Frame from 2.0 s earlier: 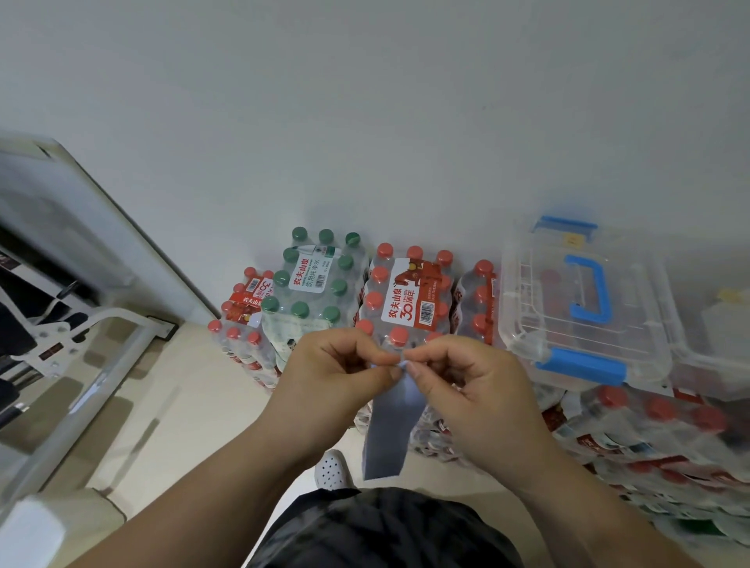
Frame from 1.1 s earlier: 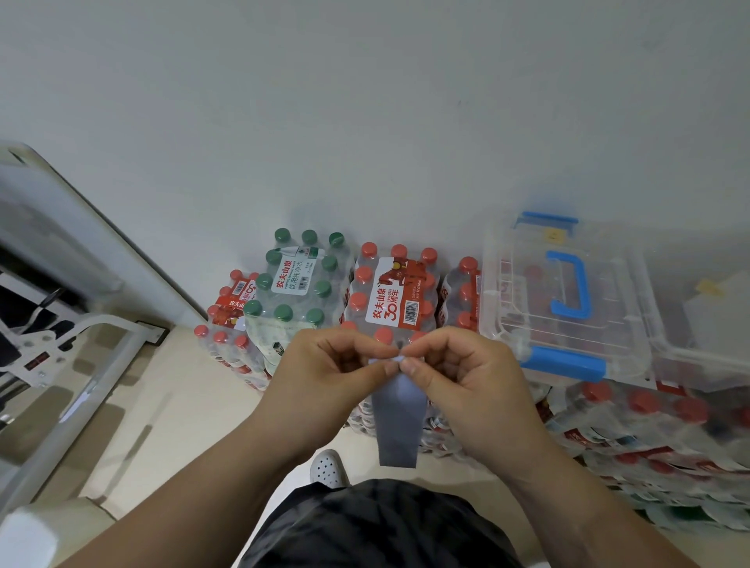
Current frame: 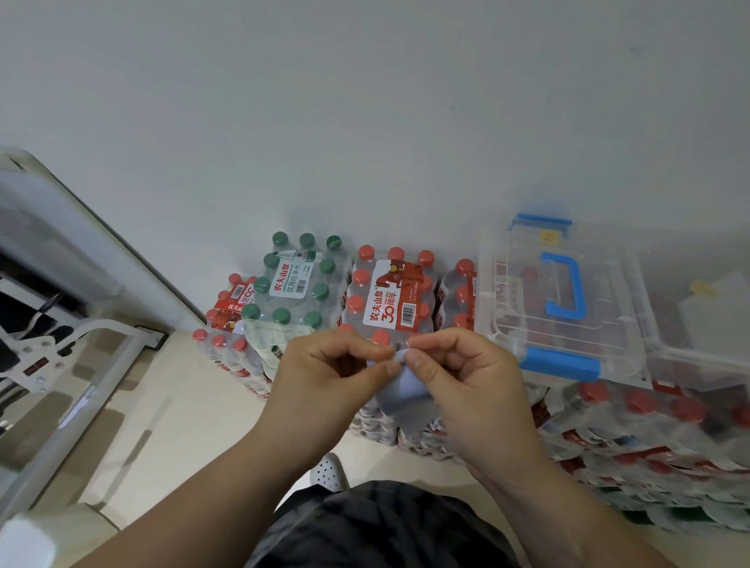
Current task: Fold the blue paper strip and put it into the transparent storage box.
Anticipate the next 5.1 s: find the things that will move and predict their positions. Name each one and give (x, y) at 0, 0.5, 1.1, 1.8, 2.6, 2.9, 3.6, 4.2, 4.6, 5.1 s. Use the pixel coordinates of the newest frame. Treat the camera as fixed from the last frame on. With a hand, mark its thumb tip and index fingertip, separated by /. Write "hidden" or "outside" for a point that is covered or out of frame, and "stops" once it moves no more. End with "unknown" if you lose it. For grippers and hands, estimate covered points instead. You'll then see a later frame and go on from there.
light blue paper strip: (405, 392) (401, 399) (408, 401) (424, 397) (435, 401) (421, 386) (418, 385) (424, 383) (424, 386) (428, 371)
left hand: (396, 364)/(392, 358) (399, 357)/(402, 346) (398, 364)/(402, 346) (407, 359)/(414, 355) (415, 355)/(418, 331) (417, 354)/(416, 337) (419, 354)/(422, 335) (415, 361)/(418, 338) (414, 348)/(419, 329) (411, 347)/(419, 322)
right hand: (408, 356)/(406, 348) (412, 350)/(410, 341) (419, 355)/(419, 345) (419, 352)/(422, 339) (428, 353)/(429, 339) (430, 350)/(437, 328) (436, 352)/(439, 334) (434, 349)/(440, 329) (437, 345)/(448, 324) (444, 334)/(451, 319)

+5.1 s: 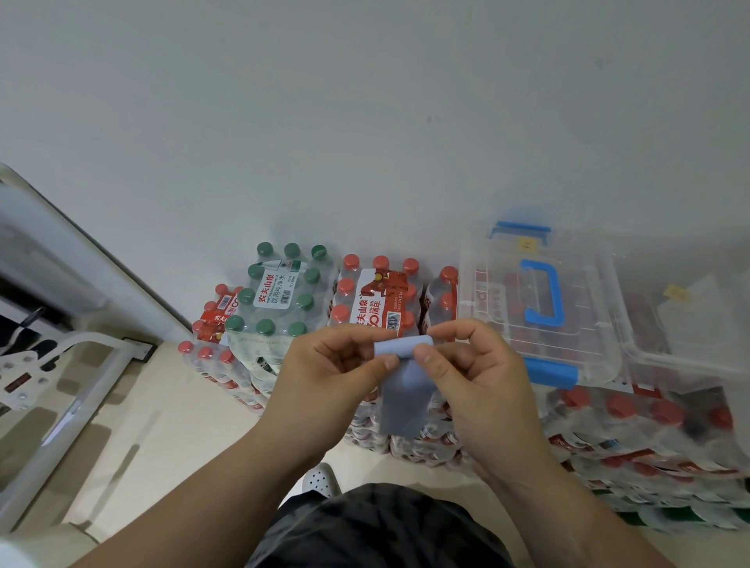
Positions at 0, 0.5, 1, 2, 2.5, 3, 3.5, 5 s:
light blue paper strip: (404, 384) (405, 374) (416, 366) (378, 352) (305, 310) (255, 301) (242, 289) (259, 289)
left hand: (388, 360)/(395, 335) (401, 349)/(403, 333) (406, 358)/(409, 331) (372, 331)/(377, 311) (303, 303)/(305, 277) (259, 281)/(264, 266) (248, 280)/(247, 258) (249, 295)/(277, 252)
right hand: (419, 346)/(426, 331) (425, 340)/(431, 332) (429, 335)/(434, 331) (400, 338)/(401, 333) (323, 294)/(327, 288) (278, 278)/(289, 284) (254, 258)/(277, 257) (272, 271)/(281, 252)

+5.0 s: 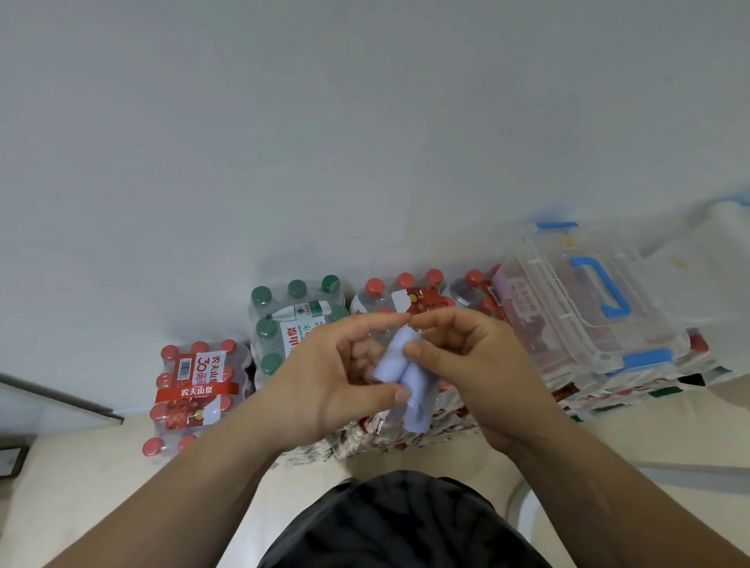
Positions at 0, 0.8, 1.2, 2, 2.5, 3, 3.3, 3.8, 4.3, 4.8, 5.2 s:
light blue paper strip: (407, 375) (411, 383) (415, 377) (413, 369) (400, 352) (408, 363) (417, 366) (433, 368) (440, 372) (441, 361) (442, 362)
left hand: (402, 388)/(412, 323) (391, 405)/(402, 357) (389, 387)/(397, 341) (390, 385)/(405, 330) (401, 385)/(420, 330) (396, 368)/(421, 325) (402, 362)/(437, 320) (422, 332)/(434, 307) (432, 339)/(454, 315) (435, 337)/(437, 318) (441, 335)/(438, 311)
right hand: (409, 347)/(410, 320) (412, 366)/(413, 339) (415, 363)/(410, 338) (435, 387)/(458, 389) (415, 352)/(389, 337) (414, 341)/(408, 355) (413, 325)/(416, 351) (433, 339)/(425, 340) (441, 323)/(426, 342) (459, 322)/(462, 315) (450, 323)/(453, 321)

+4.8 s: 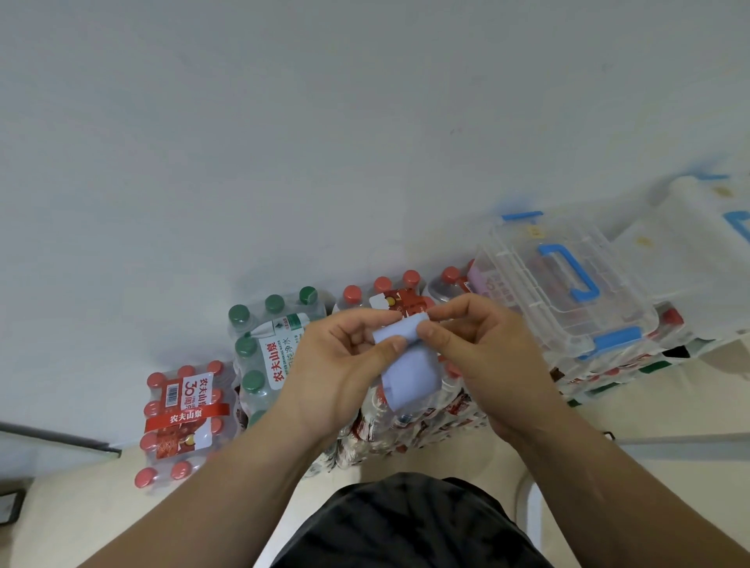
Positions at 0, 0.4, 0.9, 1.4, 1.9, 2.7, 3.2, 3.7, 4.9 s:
light blue paper strip: (408, 362) (407, 363) (408, 349) (420, 350) (424, 362) (450, 351) (572, 323) outside outside
left hand: (401, 338)/(401, 320) (403, 336)/(402, 313) (402, 323)/(400, 310) (414, 329)/(416, 317) (419, 339)/(430, 321) (443, 340)/(450, 321) (571, 321)/(570, 311) outside outside
right hand: (422, 322)/(424, 315) (411, 324)/(412, 322) (422, 318)/(428, 325) (439, 324)/(445, 323) (444, 321)/(446, 339) (468, 335)/(464, 324) (593, 324)/(593, 306) outside outside

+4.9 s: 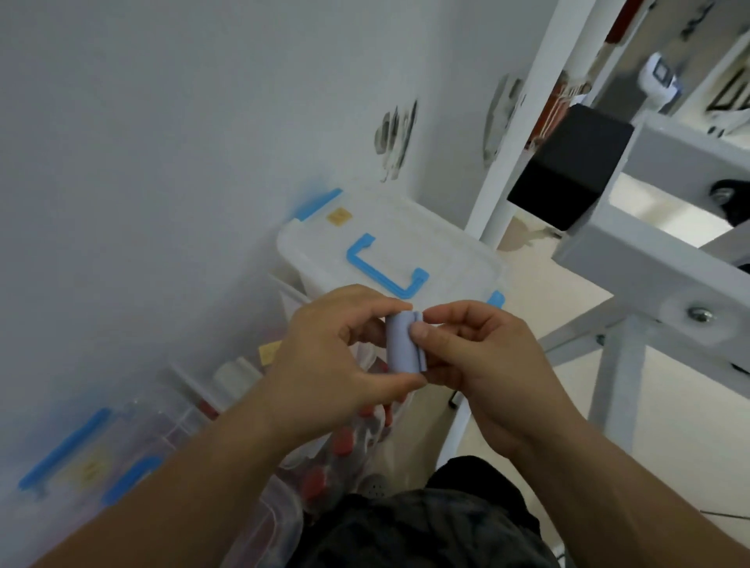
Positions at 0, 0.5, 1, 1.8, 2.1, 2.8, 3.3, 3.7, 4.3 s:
light blue paper strip: (404, 342) (433, 343) (526, 319) (516, 312) (522, 300) (407, 259) (403, 261) (402, 262) (428, 251)
large translucent box lid with blue handle: (389, 258) (389, 258) (389, 258) (389, 258) (389, 258) (389, 258) (389, 258) (397, 275) (402, 272)
left hand: (424, 367)/(414, 307) (454, 378)/(449, 301) (461, 316)/(462, 305) (483, 312)/(476, 308) (518, 332)/(479, 313) (335, 252)/(321, 233) (336, 259)/(309, 215) (348, 265)/(311, 214) (355, 258)/(321, 229)
right hand: (413, 329)/(415, 321) (428, 328)/(438, 330) (527, 303)/(527, 304) (520, 294)/(514, 295) (524, 291)/(526, 287) (399, 254)/(403, 255) (394, 253)/(400, 254) (394, 254)/(401, 252) (430, 242)/(428, 240)

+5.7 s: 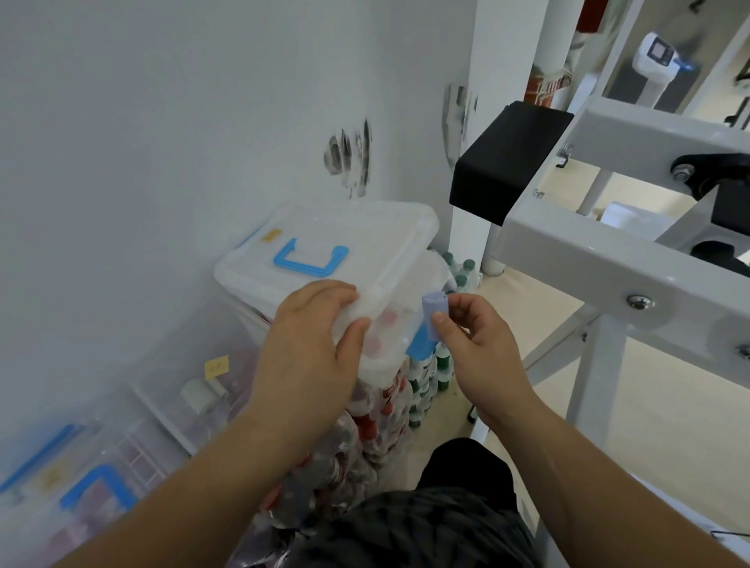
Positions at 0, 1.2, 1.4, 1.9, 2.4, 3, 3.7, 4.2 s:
light blue paper strip: (436, 314) outside outside (16, 528) (83, 368) (288, 284) (278, 307) (279, 308)
large translucent box lid with blue handle: (326, 260) outside outside (83, 471) (69, 469) stops
left hand: (360, 317)/(353, 293) outside outside outside (55, 422)/(35, 397) (291, 309)/(239, 278) (290, 320)/(227, 269) (290, 320)/(226, 267)
right hand: (436, 305)/(437, 303) outside outside outside/(4, 524) (68, 374)/(79, 363) (269, 282)/(288, 286) (269, 314)/(286, 310) (272, 313)/(289, 316)

